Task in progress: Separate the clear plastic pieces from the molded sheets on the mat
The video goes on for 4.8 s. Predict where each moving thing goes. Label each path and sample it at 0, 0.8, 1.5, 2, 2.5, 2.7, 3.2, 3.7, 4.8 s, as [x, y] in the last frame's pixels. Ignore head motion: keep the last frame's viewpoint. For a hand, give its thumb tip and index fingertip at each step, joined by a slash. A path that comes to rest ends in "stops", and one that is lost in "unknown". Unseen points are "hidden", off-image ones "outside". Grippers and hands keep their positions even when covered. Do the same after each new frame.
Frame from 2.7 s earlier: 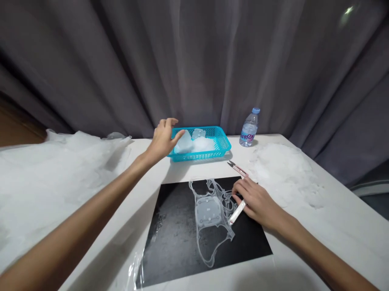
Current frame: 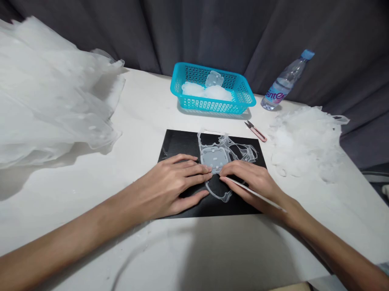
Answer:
white flat blade tool: [255, 194] [265, 185] [253, 181] [262, 173] [260, 176] [258, 176] [259, 175] [257, 178] [279, 207]
stringy clear plastic sheet trim: [234, 151] [234, 150] [236, 148] [238, 145] [239, 144] [239, 145] [237, 143] [238, 143] [240, 147]
left hand: [207, 191]/[221, 178] [212, 203]/[217, 176] [210, 200]/[219, 174] [207, 194]/[218, 175] [206, 195]/[216, 177] [207, 196]/[217, 177] [212, 198]/[218, 173] [210, 198]/[220, 173] [206, 195]/[219, 174]
right hand: [226, 180]/[220, 182] [230, 178]/[227, 178] [225, 179]/[221, 179] [235, 174]/[231, 177] [234, 177]/[229, 178] [230, 177]/[226, 177] [233, 175]/[228, 176] [231, 177]/[226, 178] [237, 172]/[230, 175]

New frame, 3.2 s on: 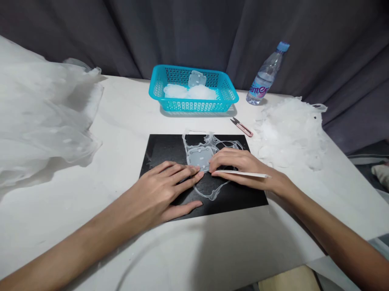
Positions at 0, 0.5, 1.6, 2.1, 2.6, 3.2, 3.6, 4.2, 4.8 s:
white flat blade tool: [242, 173] [241, 176] [264, 202] [250, 188] [204, 176] [192, 165] [187, 178] [208, 130] [204, 143]
clear square plastic piece: [199, 158] [199, 158] [200, 157] [199, 160] [195, 158] [190, 158] [181, 159] [195, 145] [161, 162]
stringy clear plastic sheet trim: [218, 144] [219, 143] [223, 147] [215, 146] [209, 145] [207, 142] [202, 143] [197, 170] [189, 163]
left hand: [199, 200]/[204, 175] [197, 201]/[206, 175] [193, 199]/[205, 175] [190, 193]/[203, 177] [187, 189]/[198, 183] [182, 176]/[183, 174] [184, 172]/[188, 177] [178, 170]/[175, 184] [176, 159]/[182, 162]
right hand: [216, 175]/[213, 177] [215, 178]/[211, 179] [222, 172]/[216, 176] [218, 176]/[214, 176] [210, 172]/[197, 173] [203, 167]/[203, 171] [193, 175]/[192, 173] [208, 142]/[212, 139] [192, 154]/[196, 157]

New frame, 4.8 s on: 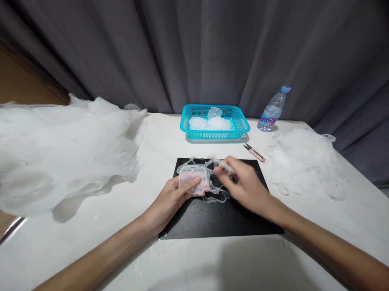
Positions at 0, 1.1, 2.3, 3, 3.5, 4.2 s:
white flat blade tool: [226, 167] [212, 177] [217, 168] [209, 169] [214, 174] [233, 161]
clear square plastic piece: [193, 180] [193, 183] [202, 197] [201, 200] [203, 201] [207, 193]
stringy clear plastic sheet trim: [215, 183] [206, 169] [208, 174] [209, 179] stops
left hand: [204, 178]/[207, 181] [208, 184]/[207, 188] [214, 193]/[211, 199] [208, 191]/[202, 207] [206, 194]/[203, 205] [201, 197]/[207, 190]
right hand: [216, 175]/[218, 178] [214, 185]/[216, 187] [218, 180]/[222, 185] [202, 185]/[213, 188] [206, 188]/[215, 191] [220, 168]/[217, 165]

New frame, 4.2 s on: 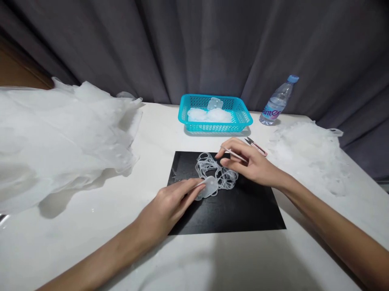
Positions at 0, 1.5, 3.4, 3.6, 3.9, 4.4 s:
white flat blade tool: [236, 155] [220, 178] [350, 120] [341, 112] [324, 98] [259, 177]
pink thread snips: [257, 146] [257, 146] [257, 146] [257, 146] [257, 146] [249, 144]
clear square plastic piece: [207, 188] [194, 197] [197, 195] [200, 192] [198, 198] [195, 196]
stringy clear plastic sheet trim: [218, 172] [218, 172] [337, 134] [337, 135] [337, 136] [337, 140]
left hand: [200, 193]/[207, 185] [204, 191]/[202, 194] [208, 186]/[202, 183] [205, 182]/[200, 184] [208, 185]/[205, 190] [207, 189]/[206, 192]
right hand: [222, 163]/[218, 159] [206, 187]/[213, 193] [330, 116]/[337, 130] unknown

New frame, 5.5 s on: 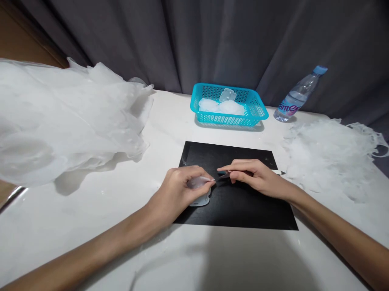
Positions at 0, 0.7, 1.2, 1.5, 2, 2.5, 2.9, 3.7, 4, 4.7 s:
pink thread snips: [225, 175] [223, 178] [223, 179] [223, 179] [223, 178] [258, 136] [264, 139] [268, 141] stops
clear square plastic piece: [199, 191] [204, 189] [203, 190] [204, 190] [203, 189] [202, 189] [205, 190] [205, 181] [208, 178] hidden
left hand: [213, 183]/[213, 186] [212, 186]/[213, 190] [212, 187]/[213, 190] [211, 186]/[212, 190] [214, 186]/[212, 188] [214, 183]/[210, 187] [221, 182]/[214, 185] [216, 174]/[207, 165] [212, 168]/[202, 160] [195, 148]/[190, 155]
right hand: [230, 175]/[221, 177] [227, 179]/[217, 179] [227, 180]/[216, 180] [227, 180]/[216, 180] [228, 178]/[218, 180] [256, 135]/[253, 143] [258, 139]/[256, 138] [219, 180]/[220, 177] [219, 173]/[221, 171] [249, 116]/[250, 127]

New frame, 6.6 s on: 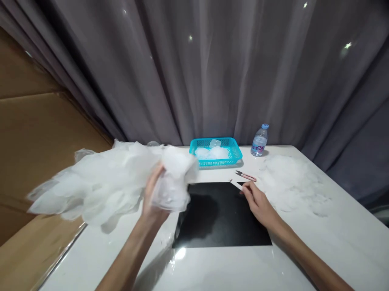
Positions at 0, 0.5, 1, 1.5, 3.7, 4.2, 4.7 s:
white flat blade tool: [238, 185] [234, 178] [225, 189] [221, 197] hidden hidden [227, 223]
translucent molded plastic sheet: [174, 179] [214, 212] [222, 226] [214, 220] hidden hidden [215, 202]
left hand: [165, 165]/[171, 168] [211, 194]/[216, 199] [231, 212]/[228, 204] unknown
right hand: [244, 188]/[242, 193] [229, 179]/[228, 175] [225, 191]/[222, 191] [225, 199]/[224, 197] unknown

